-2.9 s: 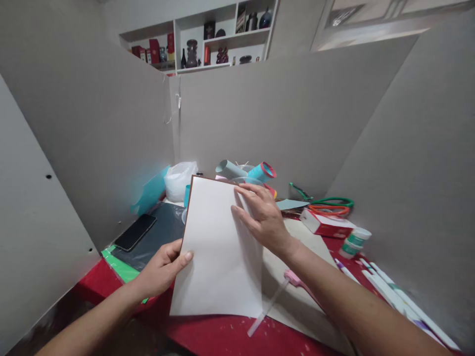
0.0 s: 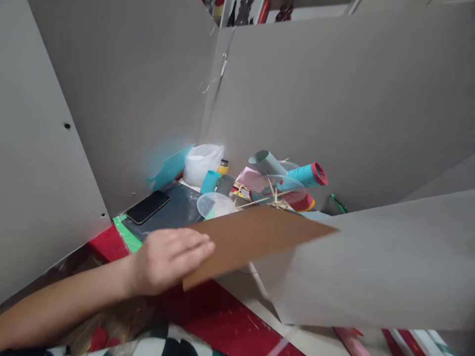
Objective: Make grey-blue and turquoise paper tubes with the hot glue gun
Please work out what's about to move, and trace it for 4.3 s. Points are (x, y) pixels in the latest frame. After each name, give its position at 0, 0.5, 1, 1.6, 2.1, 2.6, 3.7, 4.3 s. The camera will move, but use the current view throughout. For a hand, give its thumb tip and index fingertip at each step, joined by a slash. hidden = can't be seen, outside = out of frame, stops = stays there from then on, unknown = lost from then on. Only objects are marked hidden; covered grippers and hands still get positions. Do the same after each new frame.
white paper sheet: hidden hidden (335, 262) (293, 263) (232, 217) hidden (169, 217) (169, 214)
brown paper sheet: (249, 237) (204, 234) (204, 246) (203, 255) (203, 255) (203, 255) (303, 280) (308, 304)
left hand: (199, 271)/(214, 256) (168, 186)/(167, 187) (181, 202)/(175, 202) (217, 227)/(218, 224) (193, 222)/(189, 230) unknown

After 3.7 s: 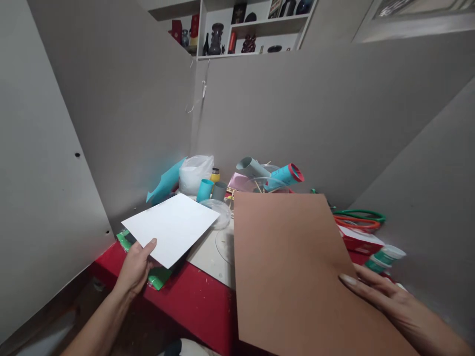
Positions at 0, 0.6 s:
brown paper sheet: (295, 267) (299, 284)
left hand: (160, 239)/(160, 232) (158, 250)/(150, 258)
right hand: (335, 273)/(326, 254) (327, 282)/(308, 258)

